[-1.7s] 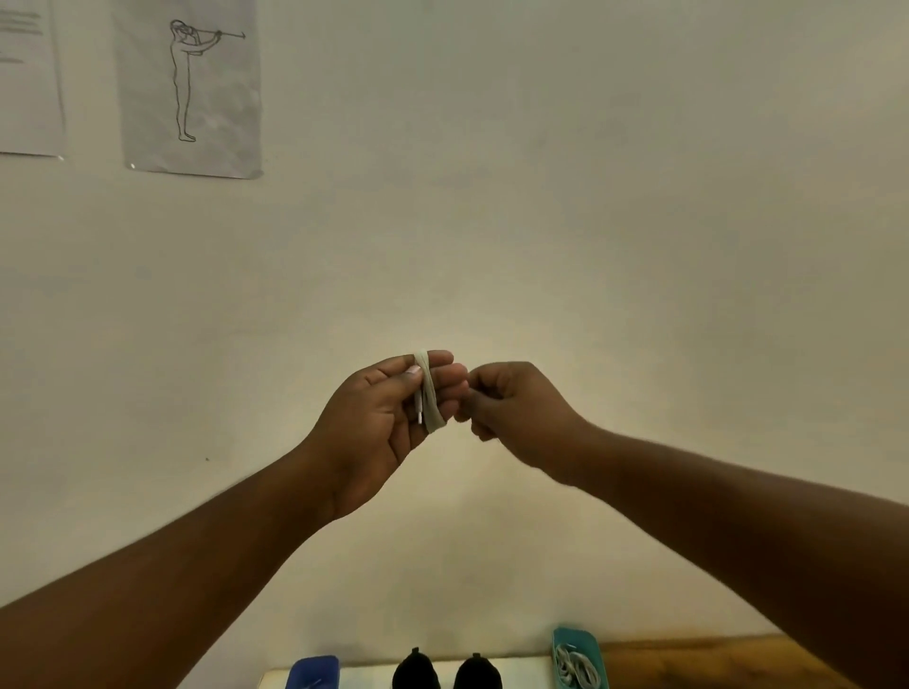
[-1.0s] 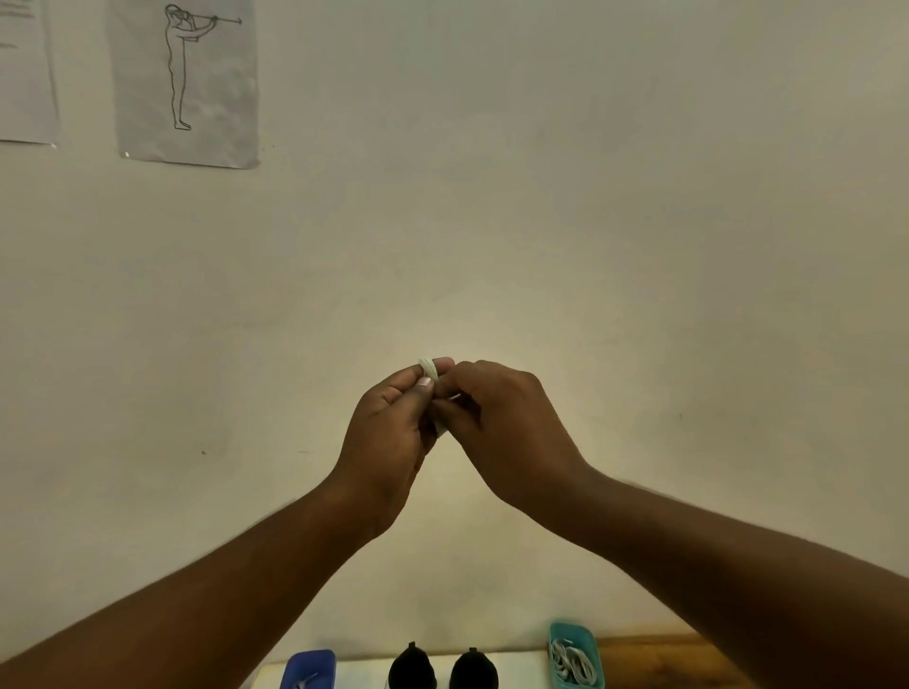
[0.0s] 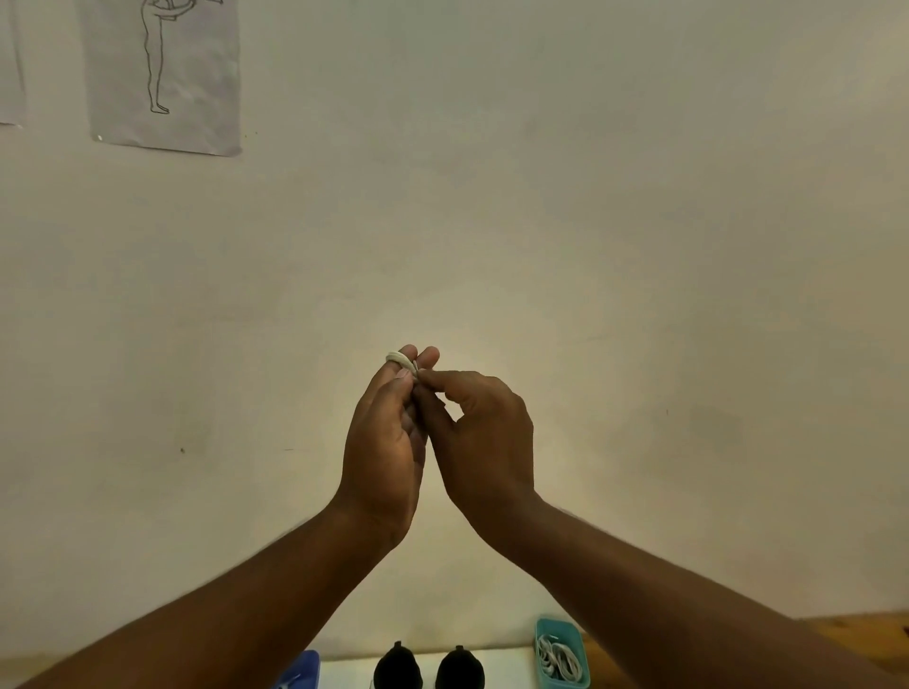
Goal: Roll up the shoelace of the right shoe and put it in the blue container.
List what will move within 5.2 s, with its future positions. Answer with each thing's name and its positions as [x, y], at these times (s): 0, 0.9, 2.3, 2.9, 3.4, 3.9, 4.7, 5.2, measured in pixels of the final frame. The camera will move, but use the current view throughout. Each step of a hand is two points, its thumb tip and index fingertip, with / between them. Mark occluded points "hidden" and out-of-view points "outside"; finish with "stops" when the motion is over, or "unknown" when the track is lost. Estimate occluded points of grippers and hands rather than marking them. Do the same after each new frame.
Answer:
coiled grey-white shoelace: [403, 364] [427, 393] [485, 371] [361, 517] [306, 664] [298, 685] outside outside
left hand: [399, 375]/[422, 349] [415, 366]/[428, 381] [507, 434]/[436, 321] [298, 520]/[293, 478] [238, 633]/[276, 654] [268, 633]/[300, 660] [253, 622]/[279, 648] [250, 630]/[279, 668]
right hand: [424, 382]/[414, 379] [449, 383]/[445, 376] [518, 360]/[515, 358] [383, 507]/[380, 507] [318, 649]/[319, 652] [309, 673]/[308, 670] [309, 661]/[303, 659] [313, 684]/[316, 653]

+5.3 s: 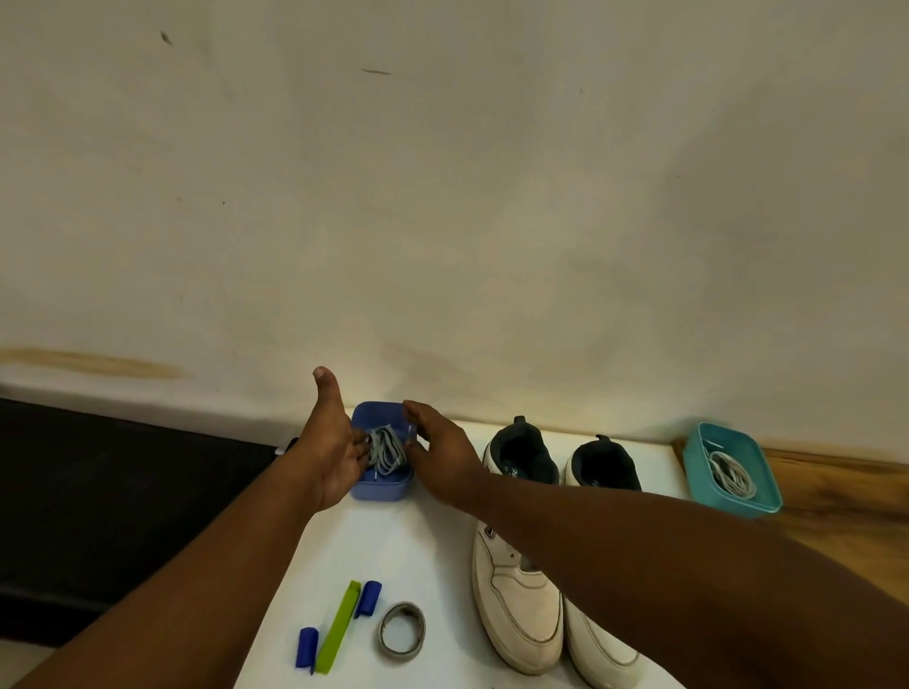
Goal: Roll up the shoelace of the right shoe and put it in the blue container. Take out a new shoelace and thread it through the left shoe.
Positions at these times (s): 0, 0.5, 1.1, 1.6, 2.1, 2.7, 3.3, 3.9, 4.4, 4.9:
long white shoelace: [734, 475] [734, 475] [734, 475] [734, 475] [734, 475] [731, 467] [771, 446] outside hidden hidden
left hand: [333, 370]/[371, 419] [457, 393]/[411, 335] [795, 391]/[677, 231] [846, 478]/[802, 390] [801, 496]/[780, 419] [806, 516]/[764, 429] [822, 526]/[752, 433] outside/[881, 255] unknown
right hand: [414, 445]/[411, 411] [432, 421]/[458, 357] [727, 396]/[821, 277] [860, 444]/[865, 412] [755, 466]/[760, 449] [743, 475]/[751, 447] [779, 440]/[793, 445] outside unknown

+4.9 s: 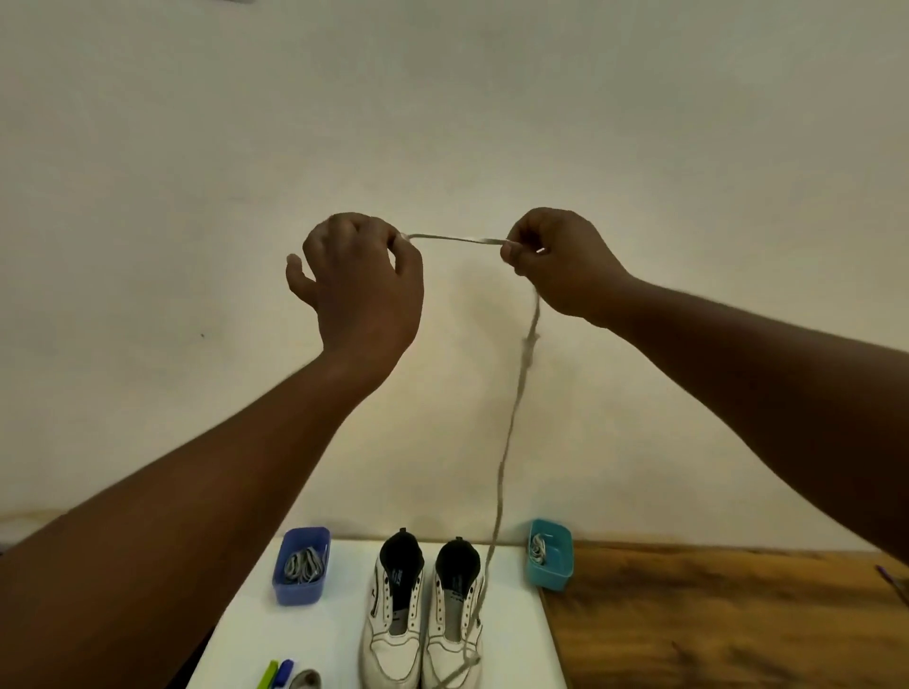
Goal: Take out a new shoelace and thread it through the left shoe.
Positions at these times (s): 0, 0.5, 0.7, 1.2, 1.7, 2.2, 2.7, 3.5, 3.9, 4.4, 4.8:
long white shoelace: [525, 358] [510, 360] [396, 444] [452, 407] [496, 319] [518, 272] [491, 433] [448, 576] [456, 583] [462, 589] [463, 590]
left hand: [390, 242]/[394, 251] [294, 257]/[302, 263] [340, 267]/[358, 283] unknown
right hand: [513, 247]/[511, 252] [547, 233]/[531, 238] [446, 307]/[458, 280] [460, 403]/[453, 408] [537, 295]/[515, 296] [545, 267]/[516, 264] [515, 418]/[498, 416] [432, 620]/[423, 608] [413, 617]/[403, 613] [412, 615]/[410, 621] [408, 618]/[405, 623]

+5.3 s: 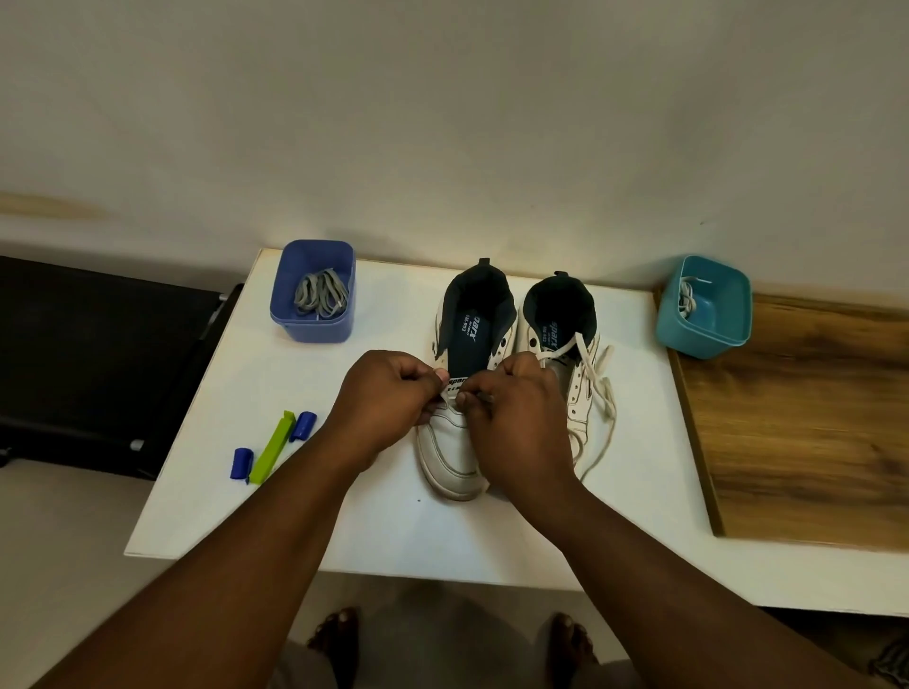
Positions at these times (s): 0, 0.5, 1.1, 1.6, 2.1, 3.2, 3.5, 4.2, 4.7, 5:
left hand: [444, 371]/[445, 386] [442, 375]/[444, 389] [438, 376]/[441, 391] [439, 375]/[444, 392] [434, 401]/[435, 388] [440, 382]/[446, 396] [439, 380]/[445, 397] [433, 392]/[431, 396] [441, 388]/[441, 394] [410, 375]/[420, 379]
right hand: [468, 391]/[462, 389] [472, 392]/[463, 390] [473, 390]/[462, 391] [468, 396]/[459, 397] [472, 391]/[460, 396] [471, 388]/[459, 390] [471, 391]/[463, 391] [470, 395]/[467, 382] [462, 389]/[466, 372] [455, 406]/[452, 372]

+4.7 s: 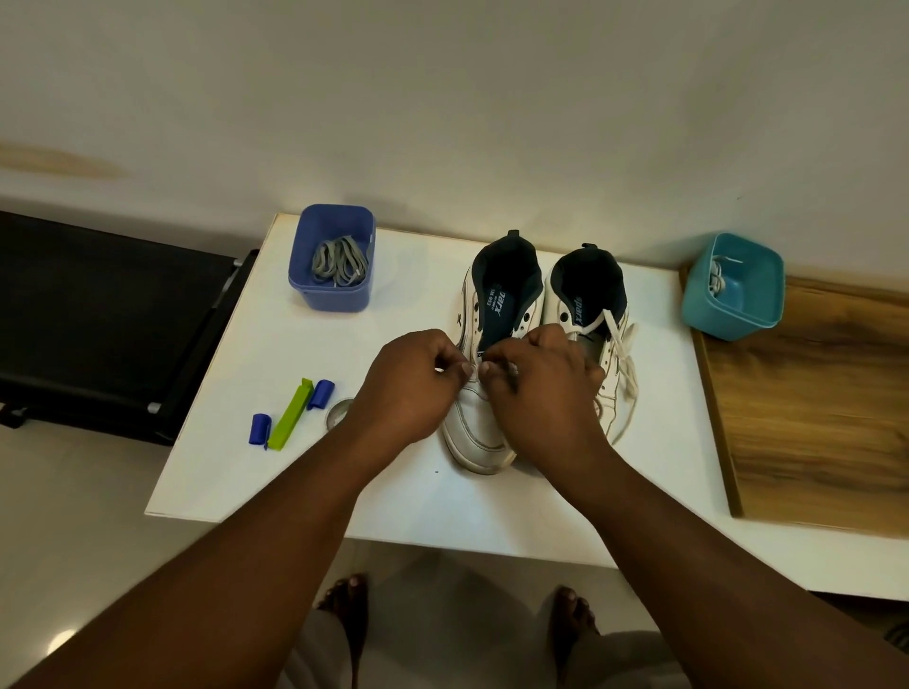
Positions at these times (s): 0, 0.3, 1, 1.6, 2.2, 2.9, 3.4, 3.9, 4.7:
long white shoelace: [621, 358] [622, 362] [622, 361] [622, 353] [451, 351] [529, 329] [541, 306] [486, 316] [478, 303]
left hand: [465, 360]/[464, 366] [434, 345]/[444, 349] [450, 346]/[446, 350] [330, 256]/[341, 270] [422, 328]/[417, 339] [463, 353]/[452, 313] [483, 345]/[506, 343] [440, 281]/[462, 261] [425, 284]/[433, 289]
right hand: [485, 362]/[490, 344] [478, 379]/[475, 344] [465, 394]/[478, 341] [463, 396]/[479, 345] [464, 395]/[479, 344] [574, 319]/[571, 300] [592, 298]/[577, 275] [479, 364]/[490, 319] [523, 323]/[513, 322]

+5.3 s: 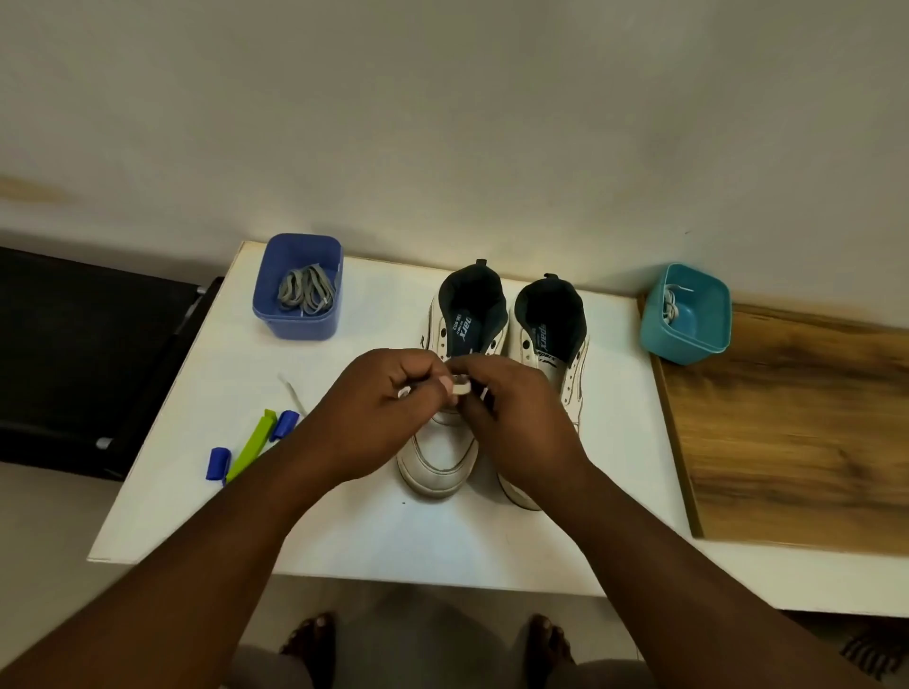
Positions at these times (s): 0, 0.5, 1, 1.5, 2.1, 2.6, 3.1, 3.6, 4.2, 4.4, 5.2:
long white shoelace: [457, 386] [420, 408] [413, 427] [416, 456] [328, 416] [322, 417] [323, 415] stops
left hand: [445, 380]/[455, 403] [428, 341]/[447, 344] [428, 351]/[440, 351] [449, 362]/[452, 357] [463, 397]/[457, 386] [440, 395]/[446, 391] [454, 396]/[455, 392] [456, 399]/[453, 392] [460, 404]/[457, 404] [460, 411]/[463, 411] [459, 399]/[456, 399]
right hand: [458, 385]/[442, 359] [449, 406]/[422, 390] [449, 413]/[428, 400] [463, 390]/[485, 396] [482, 396]/[471, 401] [476, 411]/[474, 409] [475, 410]/[473, 417] [474, 412]/[471, 419] [475, 417]/[472, 419] [471, 419]/[470, 424] [469, 409]/[469, 420]

